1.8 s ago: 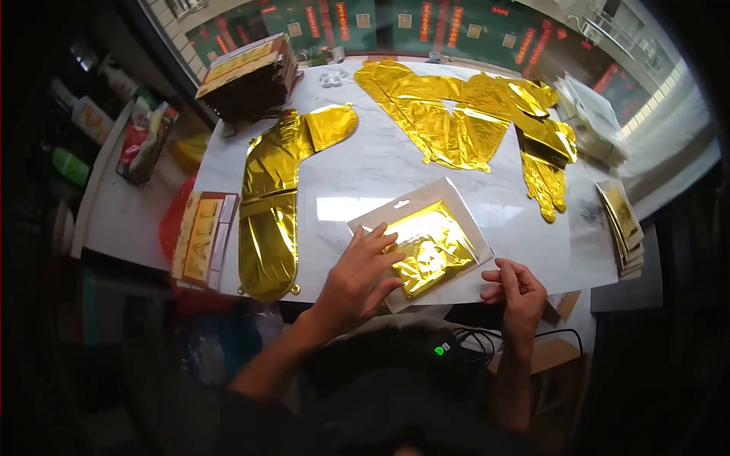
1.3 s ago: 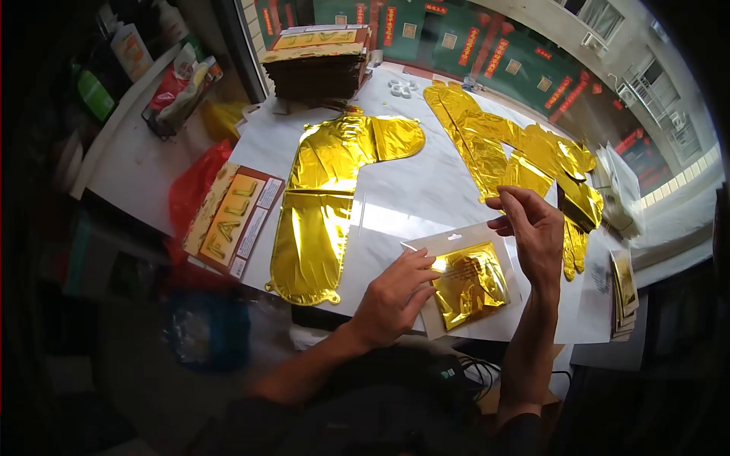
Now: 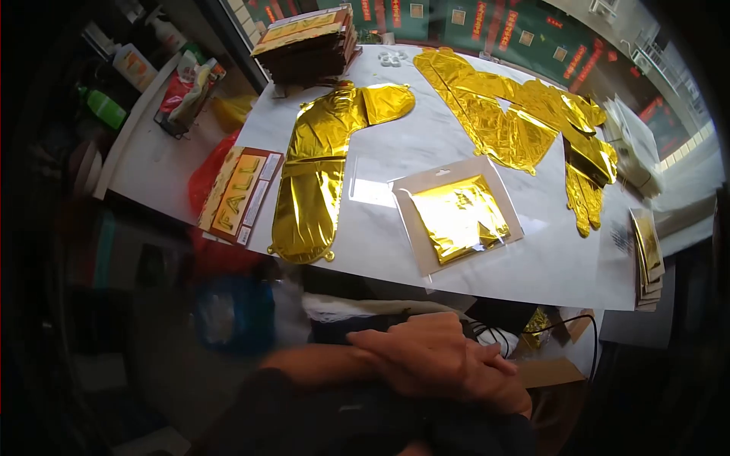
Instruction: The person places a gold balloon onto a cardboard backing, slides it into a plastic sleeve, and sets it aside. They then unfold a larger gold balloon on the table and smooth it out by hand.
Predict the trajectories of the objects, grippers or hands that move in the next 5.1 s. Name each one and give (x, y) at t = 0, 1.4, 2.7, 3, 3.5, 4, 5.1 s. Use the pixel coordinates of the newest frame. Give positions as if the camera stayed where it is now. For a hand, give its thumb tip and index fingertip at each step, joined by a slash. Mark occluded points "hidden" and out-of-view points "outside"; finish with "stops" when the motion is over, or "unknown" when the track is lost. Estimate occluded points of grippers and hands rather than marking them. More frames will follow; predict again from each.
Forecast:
left hand: (457, 341)/(495, 348) (482, 384)/(484, 388) (478, 383)/(473, 388) (475, 380)/(476, 385) (393, 231)/(399, 239) (396, 236)/(397, 239) (462, 233)/(468, 206)
right hand: (387, 379)/(373, 336) (343, 393)/(361, 378) (368, 387)/(362, 364) (366, 382)/(356, 362) (389, 67)/(397, 68) (355, 80)/(368, 75) (557, 250)/(556, 245)

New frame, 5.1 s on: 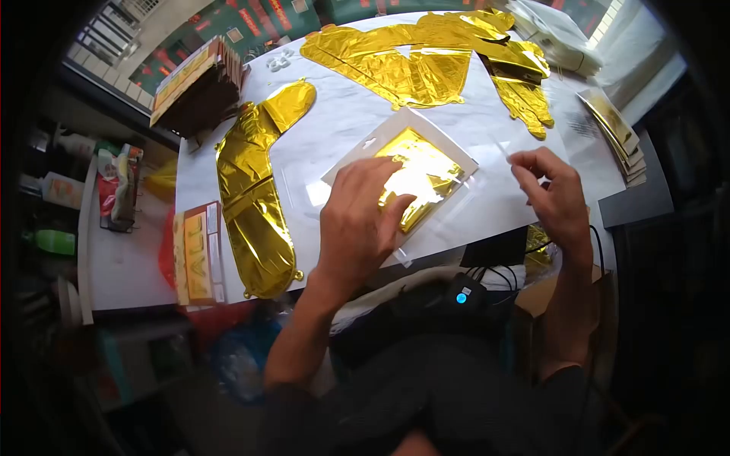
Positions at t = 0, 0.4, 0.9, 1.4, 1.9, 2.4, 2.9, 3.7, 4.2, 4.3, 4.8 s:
thin clear plastic straw: (501, 149) (495, 195) (466, 188) (460, 202) (445, 202) hidden hidden hidden hidden hidden hidden
translucent adhesive liner strip: hidden hidden hidden hidden hidden hidden (441, 217) (444, 233) (441, 322) (452, 315) (434, 314)
left hand: (405, 195)/(399, 165) (431, 177)/(444, 144) (438, 189)/(448, 157) (433, 190)/(446, 157) (434, 188)/(446, 156) (449, 204)/(463, 173) (447, 204)/(464, 172) (448, 206)/(463, 174) (444, 179)/(453, 142) (431, 158)/(437, 125) (433, 337)/(448, 278)
right hand: (517, 165)/(514, 160) (508, 200)/(506, 194) (492, 182)/(492, 171) (492, 191)/(497, 187) (479, 183)/(485, 180) (516, 195)/(496, 187) (509, 192)/(502, 191) (489, 205)/(496, 202) (508, 375)/(511, 362) (499, 366)/(503, 353) (458, 339)/(469, 325)

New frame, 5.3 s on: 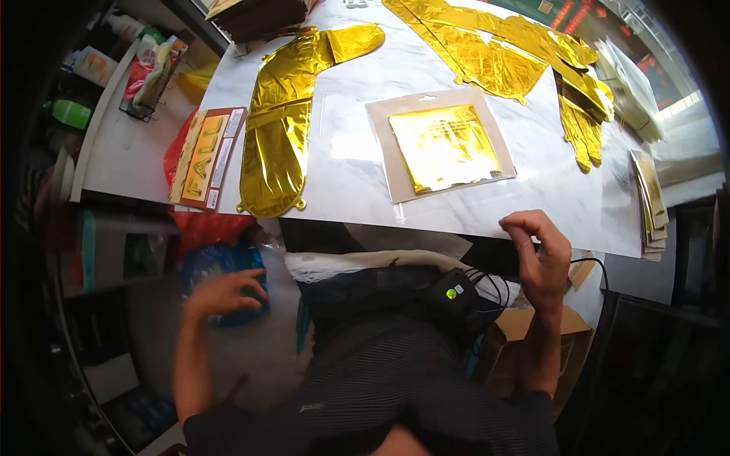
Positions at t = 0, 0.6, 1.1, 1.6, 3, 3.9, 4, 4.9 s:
gold balloon packet with cardboard backing in clear sleeve: (443, 145) (443, 145) (440, 151) (440, 150) (445, 168) (449, 170) (449, 171) (450, 164)
left hand: (258, 307)/(261, 298) (248, 285)/(241, 287) (323, 283)/(307, 281) (354, 236)/(353, 206) (386, 206)/(387, 195) (433, 275)/(464, 218) (434, 272)/(464, 217) (426, 268)/(448, 201)
right hand: (514, 227)/(509, 224) (523, 210)/(523, 188) (496, 239)/(501, 216) (479, 238)/(500, 191) (502, 214)/(511, 213) (524, 217)/(534, 204) (530, 215)/(539, 200) (514, 122)/(526, 117)

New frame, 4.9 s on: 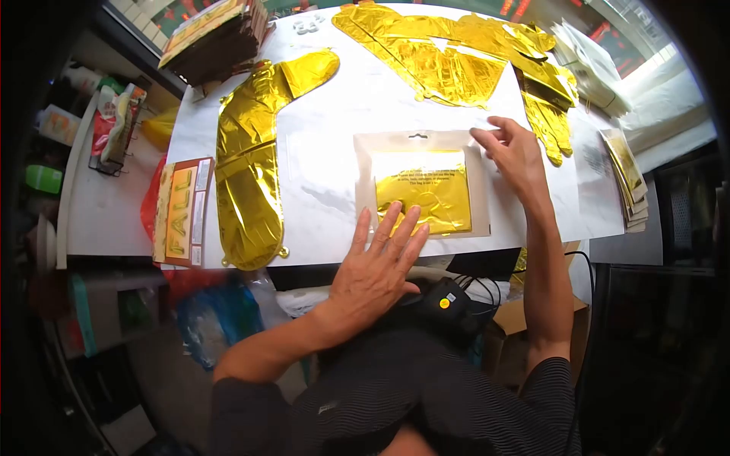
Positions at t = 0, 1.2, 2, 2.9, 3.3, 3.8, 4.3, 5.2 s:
gold balloon packet with cardboard backing in clear sleeve: (422, 188) (438, 154) (451, 178) (567, 151) (631, 165) (624, 162) stops
left hand: (414, 292)/(426, 227) (389, 110)/(390, 112) (426, 160)/(420, 144) (461, 160)/(445, 143) (462, 197)/(458, 178) (462, 204)/(458, 184) (463, 209)/(460, 190) (407, 230)/(457, 256)
right hand: (480, 133)/(492, 123) (541, 159)/(525, 139) (530, 195)/(508, 198) (595, 213)/(586, 206) (636, 179)/(633, 181) (632, 190)/(627, 189) (629, 199)/(627, 199) (438, 96)/(439, 68)

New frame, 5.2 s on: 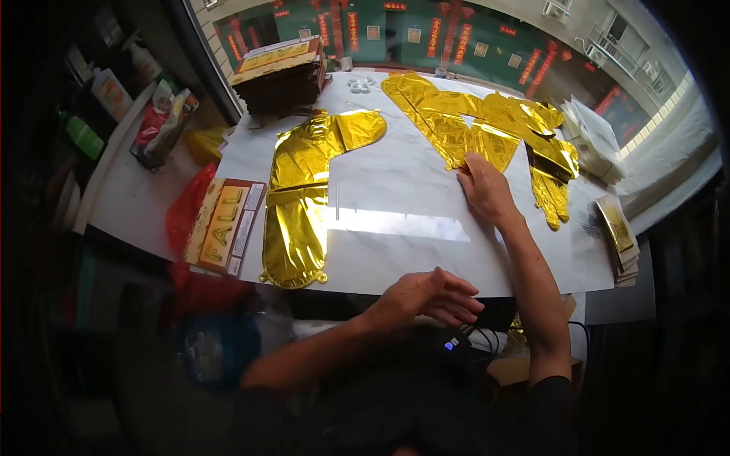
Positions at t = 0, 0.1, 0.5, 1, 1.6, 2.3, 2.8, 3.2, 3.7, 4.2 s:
left hand: (440, 264)/(472, 292) (434, 266)/(456, 290) (446, 271)/(456, 283) (456, 195)/(452, 186) (441, 161)/(460, 146) (446, 155)/(448, 149) (449, 152)/(454, 138) (456, 151)/(458, 137) (458, 151)/(461, 150) (449, 156)/(448, 154)
right hand: (464, 168)/(468, 145) (466, 175)/(464, 164) (480, 165)/(472, 154) (474, 157)/(476, 150) (468, 150)/(476, 159) (469, 148)/(475, 153) (469, 149)/(469, 147) (475, 154)/(472, 145) (473, 149)/(474, 153) (477, 145)/(479, 151)

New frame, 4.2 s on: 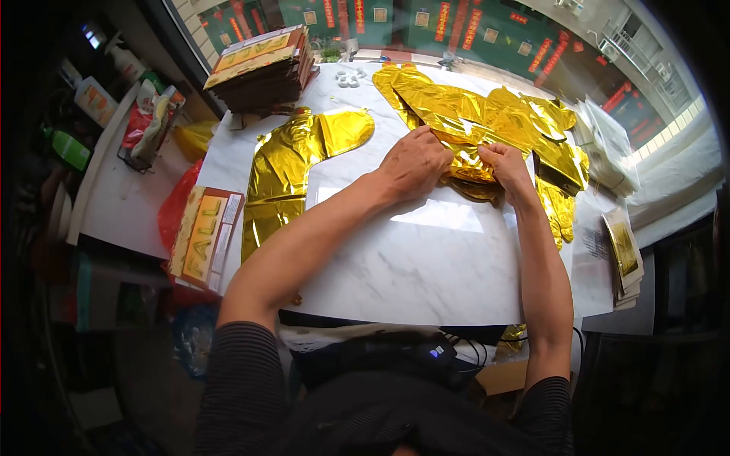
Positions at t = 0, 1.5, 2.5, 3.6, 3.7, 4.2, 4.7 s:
large gold foil letter A balloon: (456, 120) (484, 78) (574, 44) (502, 107) (492, 98) (445, 23) (506, 73)
left hand: (441, 165)/(440, 163) (469, 137)/(463, 104) (489, 125)/(466, 81) (469, 81)/(468, 89) (468, 71)/(468, 83) outside outside
right hand: (476, 150)/(478, 158) (530, 56)/(530, 59) (619, 6)/(617, 3) (536, 156)/(535, 169) (517, 166)/(518, 171) (491, 158)/(501, 152) (487, 167)/(510, 129)

